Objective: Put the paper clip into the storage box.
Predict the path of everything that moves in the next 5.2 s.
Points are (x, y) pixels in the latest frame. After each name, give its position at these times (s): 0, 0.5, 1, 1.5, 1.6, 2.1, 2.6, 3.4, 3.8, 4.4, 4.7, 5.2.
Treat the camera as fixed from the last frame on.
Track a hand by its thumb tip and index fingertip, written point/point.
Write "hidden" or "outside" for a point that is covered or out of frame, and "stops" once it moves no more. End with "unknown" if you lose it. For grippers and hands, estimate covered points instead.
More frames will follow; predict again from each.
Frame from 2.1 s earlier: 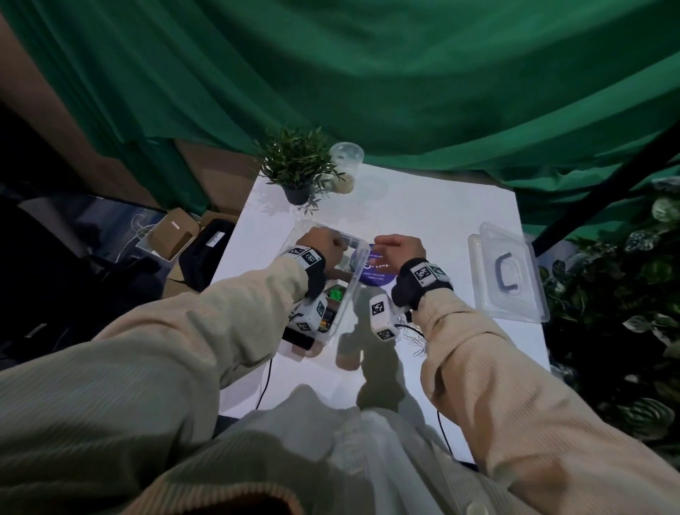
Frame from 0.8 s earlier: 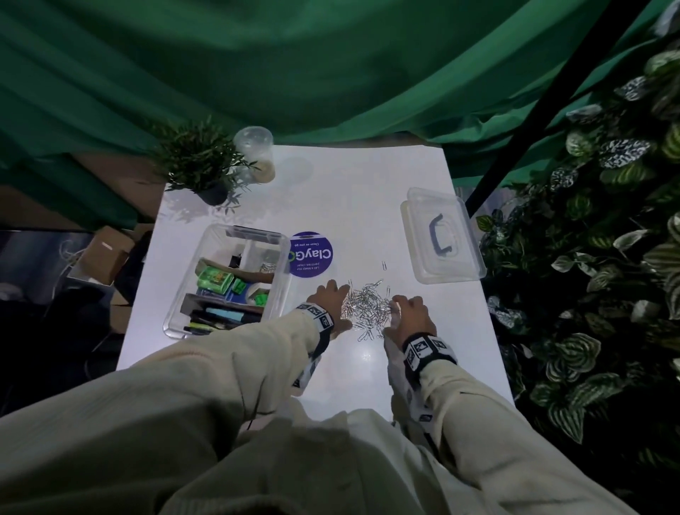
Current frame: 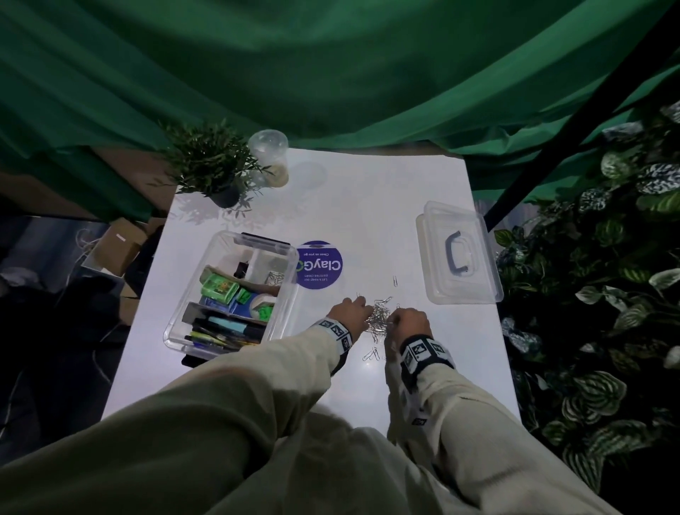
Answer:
pile of silver paper clips: (378, 319) (367, 319) (367, 319) (367, 319) (367, 319) (367, 319) (367, 319) (384, 328) (358, 326) stops
small bunch of paper clips: hidden (367, 306) (300, 252) hidden hidden hidden hidden hidden hidden hidden hidden hidden
small bunch of paper clips: hidden (394, 312) (357, 279) (288, 249) (284, 243) hidden hidden hidden hidden hidden hidden hidden
small bunch of paper clips: hidden hidden hidden hidden hidden hidden hidden hidden (375, 307) (358, 286) (317, 252) hidden
left hand: (363, 321)/(365, 312) (363, 309)/(367, 305) (289, 256)/(291, 250) (260, 266)/(266, 260) (253, 265)/(258, 261) (247, 258)/(260, 260) (360, 288)/(369, 289) (383, 311)/(384, 309) (372, 304)/(373, 300) (352, 289)/(352, 284) (310, 259)/(312, 256) (275, 267)/(273, 262)
right hand: (397, 326)/(390, 326) (396, 317)/(397, 316) (355, 285)/(358, 283) (287, 241)/(288, 239) (280, 243)/(285, 235) (295, 246)/(292, 250) (393, 303)/(395, 294) (387, 332)/(395, 314) (383, 327)/(386, 321) (373, 325)/(371, 324) (374, 313)/(372, 314) (306, 264)/(308, 262)

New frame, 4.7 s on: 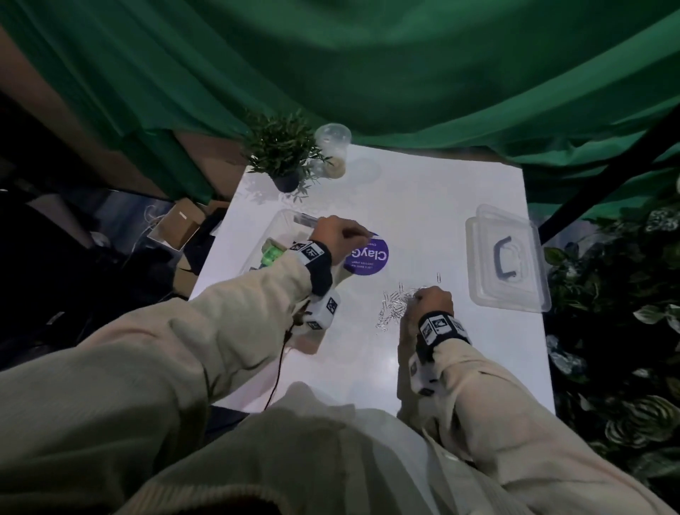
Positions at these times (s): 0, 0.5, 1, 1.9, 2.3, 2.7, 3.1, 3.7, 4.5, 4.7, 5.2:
pile of silver paper clips: (394, 306) (394, 306) (394, 306) (394, 306) (394, 306) (410, 310) (411, 316) (399, 322) (399, 321) (397, 322) (405, 321)
left hand: (365, 240)/(367, 238) (329, 246)/(328, 242) (306, 236)/(315, 236) (363, 245)/(373, 241) (389, 296)/(400, 282) (383, 315)/(398, 288) (388, 305)/(408, 282) (368, 311)/(377, 299) (387, 335)/(388, 310) (394, 335)/(396, 309) (399, 317)/(396, 314)
right hand: (416, 302)/(414, 303) (360, 245)/(362, 243) (333, 234)/(335, 238) (417, 277)/(413, 262) (450, 307)/(444, 302) (429, 313)/(433, 279) (438, 342)/(424, 307) (433, 346)/(426, 320) (406, 343)/(417, 319) (404, 339)/(411, 316) (416, 324)/(413, 321)

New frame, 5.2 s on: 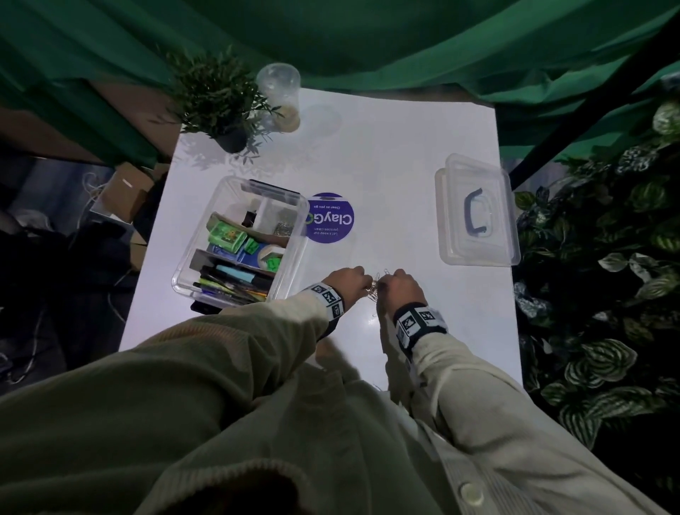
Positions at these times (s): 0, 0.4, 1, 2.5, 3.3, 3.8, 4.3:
small bunch of paper clips: hidden (388, 280) (370, 236) hidden hidden hidden hidden
left hand: (368, 286)/(365, 282) (366, 277)/(365, 276) (325, 220)/(326, 219) (325, 240)/(335, 232) (340, 315)/(365, 290) (363, 306)/(363, 279) (365, 313)/(361, 296)
right hand: (386, 291)/(382, 287) (396, 282)/(391, 283) (376, 245)/(372, 244) (383, 254)/(375, 246) (387, 306)/(389, 273) (407, 310)/(392, 293) (380, 319)/(385, 293)

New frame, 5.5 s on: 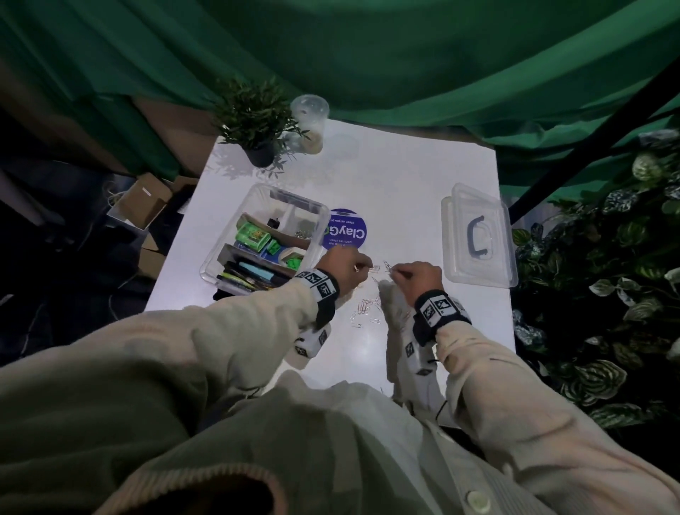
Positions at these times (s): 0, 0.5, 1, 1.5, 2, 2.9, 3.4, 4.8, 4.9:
pile of silver paper clips: (365, 310) (365, 310) (365, 310) (365, 310) (365, 310) (375, 318) (378, 322) (368, 315) (368, 315)
small bunch of paper clips: (389, 269) (322, 210) hidden hidden hidden hidden hidden hidden hidden
small bunch of paper clips: hidden hidden hidden hidden hidden hidden hidden (376, 279) (363, 258)
left hand: (367, 265)/(370, 264) (295, 216)/(304, 219) (284, 211)/(295, 210) (365, 287)/(372, 277) (365, 315)/(375, 303) (372, 326)/(370, 309) (374, 320)/(370, 320) (297, 222)/(295, 230) (296, 219)/(291, 229)
right hand: (395, 272)/(390, 275) (321, 216)/(326, 218) (317, 213)/(314, 210) (417, 304)/(412, 299) (401, 326)/(398, 319) (384, 324)/(388, 317) (393, 319)/(390, 317) (386, 281)/(385, 285) (373, 261)/(369, 266)

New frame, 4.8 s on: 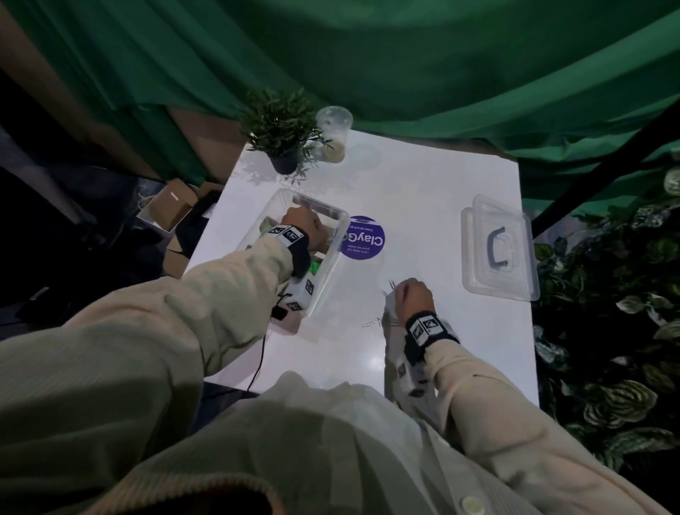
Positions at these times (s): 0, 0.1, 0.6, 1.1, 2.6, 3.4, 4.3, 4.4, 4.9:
small bunch of paper clips: (393, 286) (381, 264) hidden hidden hidden hidden hidden hidden hidden
left hand: (318, 226)/(315, 234) (317, 223)/(312, 233) (312, 224)/(315, 225) (327, 223)/(337, 224) (377, 297)/(379, 304) (384, 319)/(382, 316) (370, 242)/(366, 241) (336, 214)/(332, 218) (311, 217)/(312, 223)
right hand: (403, 288)/(402, 293) (391, 267)/(387, 272) (339, 214)/(339, 228) (357, 229)/(352, 227) (415, 320)/(418, 320) (414, 321)/(417, 317) (393, 270)/(397, 265) (369, 243)/(374, 239) (337, 222)/(331, 219)

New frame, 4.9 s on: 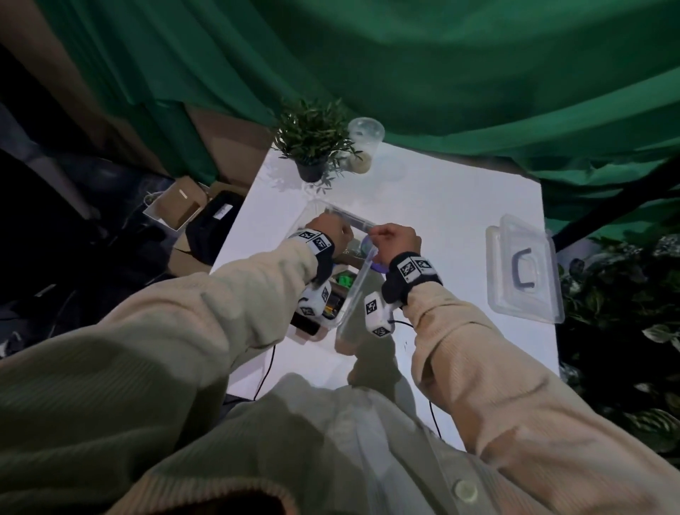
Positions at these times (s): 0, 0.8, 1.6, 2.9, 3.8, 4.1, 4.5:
left hand: (346, 231)/(345, 236) (375, 239)/(378, 234) (431, 337)/(426, 331) (400, 324)/(398, 335) (411, 344)/(403, 337) (406, 347)/(403, 342) (403, 346)/(396, 345)
right hand: (373, 237)/(367, 234) (453, 333)/(448, 329) (452, 338)/(452, 340) (453, 348)/(452, 347) (447, 362)/(438, 360) (445, 359)/(444, 357) (445, 359)/(446, 360)

